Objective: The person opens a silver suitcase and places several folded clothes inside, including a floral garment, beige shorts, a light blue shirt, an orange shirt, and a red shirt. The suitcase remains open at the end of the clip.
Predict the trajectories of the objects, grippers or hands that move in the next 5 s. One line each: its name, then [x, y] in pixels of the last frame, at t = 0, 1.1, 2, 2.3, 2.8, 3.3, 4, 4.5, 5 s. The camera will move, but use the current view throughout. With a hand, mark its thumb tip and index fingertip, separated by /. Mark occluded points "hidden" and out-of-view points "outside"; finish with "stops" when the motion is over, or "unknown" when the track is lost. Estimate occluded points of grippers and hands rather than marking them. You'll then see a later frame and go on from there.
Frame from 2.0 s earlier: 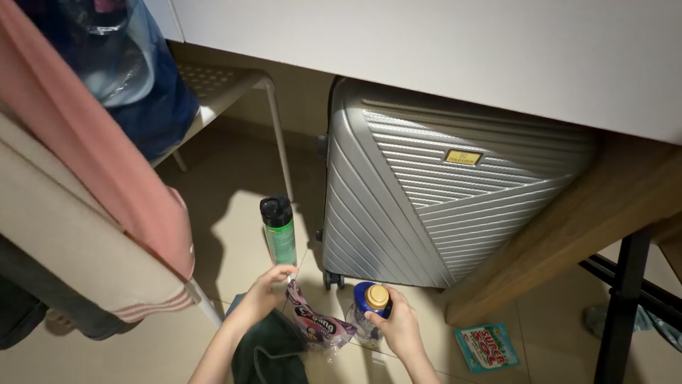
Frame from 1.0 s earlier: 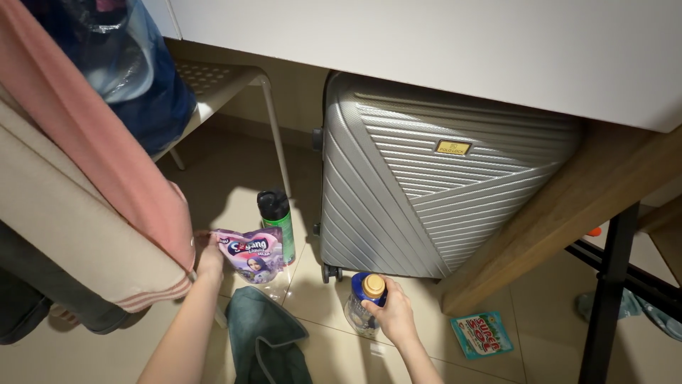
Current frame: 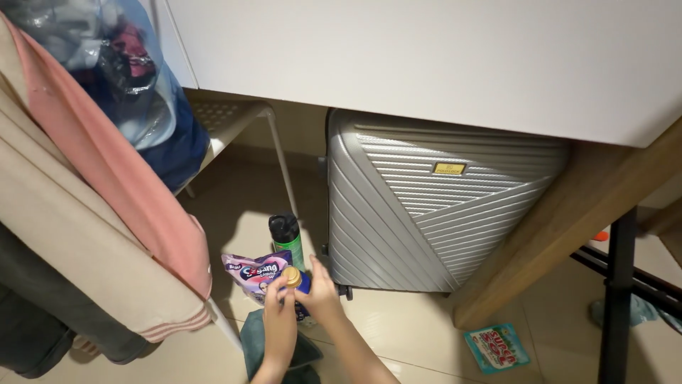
purple detergent pouch: [256, 274] [240, 269] stops
blue bottle with gold cap: [299, 292] [282, 286] stops
silver hard-shell suitcase: [428, 203] [470, 245] [453, 250] [449, 241] [484, 237] [491, 281] outside outside hidden
left hand: [288, 290]/[286, 278] [447, 223]/[447, 172] [440, 253]/[417, 204] [442, 301]/[397, 189] [440, 356]/[395, 229] outside/[388, 304] unknown
right hand: [291, 288]/[313, 255] [478, 174]/[473, 151] [517, 241]/[526, 223] [500, 286]/[524, 232] outside/[571, 260] outside/[619, 373] unknown

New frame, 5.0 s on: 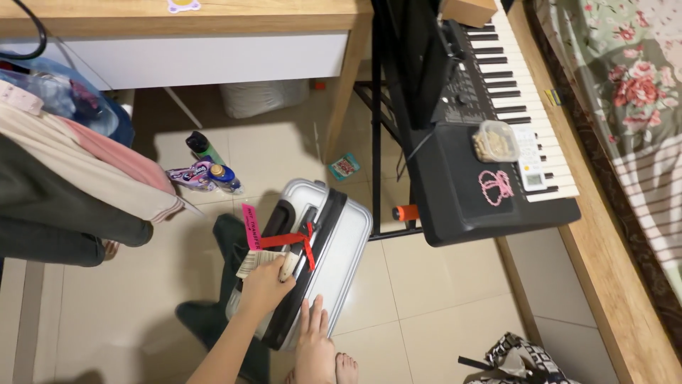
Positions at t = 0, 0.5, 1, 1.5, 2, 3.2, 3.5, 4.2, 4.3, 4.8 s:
silver hard-shell suitcase: [302, 265] [330, 328] [402, 372] [465, 371] [484, 353] [408, 359] [417, 363] [403, 316] [399, 310] [394, 299]
left hand: [291, 278]/[282, 270] [329, 358]/[331, 340] outside [496, 363]/[504, 351] [447, 293]/[434, 280] [366, 304]/[356, 293] [406, 312]/[397, 300] [440, 300]/[439, 280] [443, 287]/[440, 270] [444, 295]/[440, 278]
right hand: [312, 338]/[310, 301] outside/[317, 352] outside outside outside/[486, 363] [461, 368]/[465, 359] [504, 375]/[500, 369] [487, 338]/[477, 343] [483, 329]/[471, 335] [475, 283]/[467, 279]

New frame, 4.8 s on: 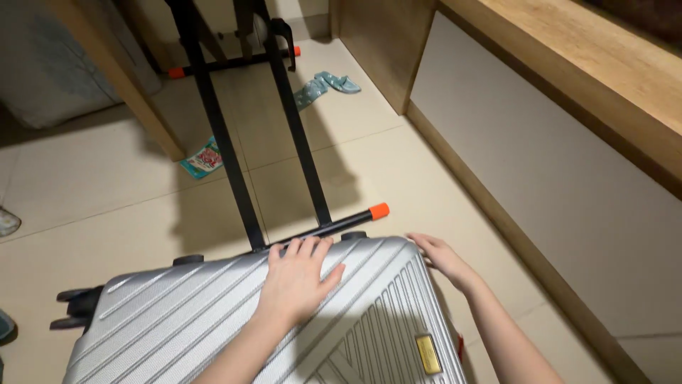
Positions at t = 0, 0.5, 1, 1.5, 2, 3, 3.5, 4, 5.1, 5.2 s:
left hand: [341, 269]/[328, 239] [347, 260]/[334, 235] [351, 254]/[338, 230] [354, 266]/[343, 237] outside/[369, 338] outside outside outside outside outside
right hand: [420, 238]/[410, 240] [369, 236]/[367, 245] [413, 241]/[401, 252] [476, 370]/[470, 352] outside outside [437, 268]/[436, 260] [413, 228]/[410, 219] outside outside

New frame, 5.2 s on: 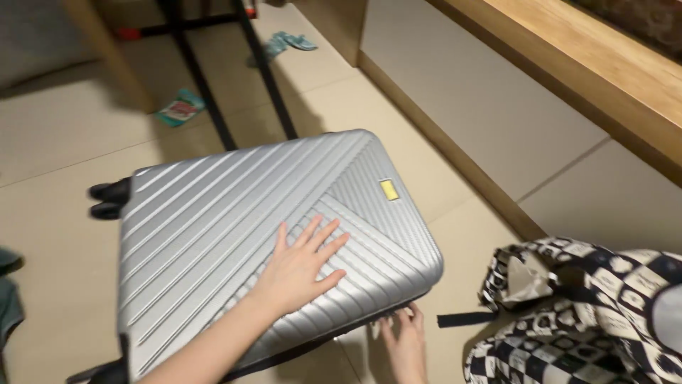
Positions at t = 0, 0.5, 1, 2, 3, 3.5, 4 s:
silver hard-shell suitcase: [272, 251] [320, 235] [353, 220] stops
left hand: [340, 273]/[342, 235] [242, 285]/[232, 231] [286, 268]/[268, 219] [210, 350]/[218, 335] [261, 374]/[270, 361] [257, 368]/[263, 358] [238, 373]/[244, 365]
right hand: [384, 321]/[392, 308] [375, 335]/[381, 335] [295, 362]/[299, 359] [271, 377]/[279, 375] [259, 373]/[265, 383] outside [227, 299]/[231, 251]

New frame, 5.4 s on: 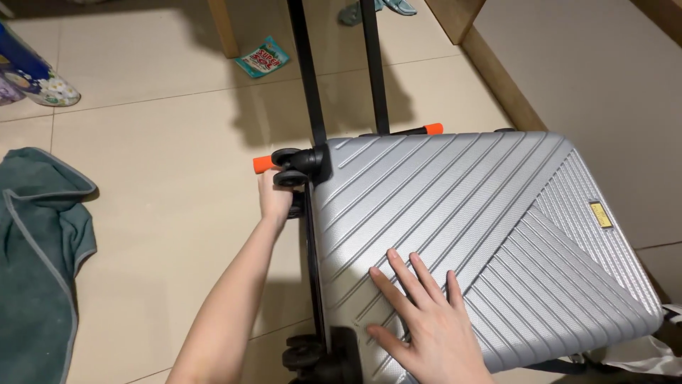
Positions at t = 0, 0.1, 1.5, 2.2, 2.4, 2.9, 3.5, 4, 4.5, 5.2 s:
silver hard-shell suitcase: [469, 256] [469, 256] [480, 274] [510, 297] [501, 280] [475, 299] [456, 318] [444, 296] [440, 297] [386, 315]
left hand: [289, 179]/[294, 178] [289, 178]/[294, 177] outside [617, 361]/outside [618, 270]/outside [579, 272]/outside [650, 236]/outside [561, 175]/outside [512, 138]/[662, 59] [138, 211]/[151, 131]
right hand: [370, 332]/[373, 267] [372, 332]/[375, 270] [568, 364]/[548, 375] [524, 343]/[533, 316] [466, 370]/[463, 342] [533, 379]/[522, 358] outside outside outside/[519, 368] outside/[576, 350]

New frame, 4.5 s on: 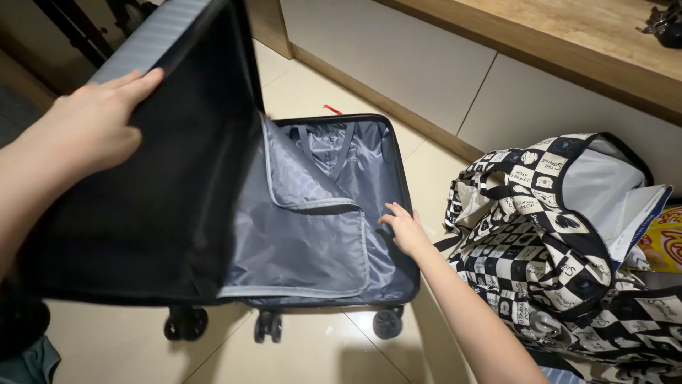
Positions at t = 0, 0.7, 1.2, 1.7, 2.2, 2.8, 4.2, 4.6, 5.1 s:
silver hard-shell suitcase: [234, 208] [237, 239] [252, 240] [246, 245] [240, 237] [246, 254] [230, 242] stops
left hand: [117, 126]/[152, 65] [59, 279]/[38, 233] [89, 320]/[65, 282] [222, 299]/[210, 281] [275, 331]/[270, 317] [306, 327]/[298, 315] [205, 279]/[242, 266] [73, 308]/[112, 280] [236, 158]/[254, 147]
right hand: [400, 240]/[382, 223] [400, 214]/[391, 189] [386, 221]/[376, 196] [340, 271]/[333, 247] [317, 300]/[312, 288] [337, 272]/[340, 269] [284, 315]/[263, 309] [262, 368]/[254, 364] [404, 206]/[411, 182]

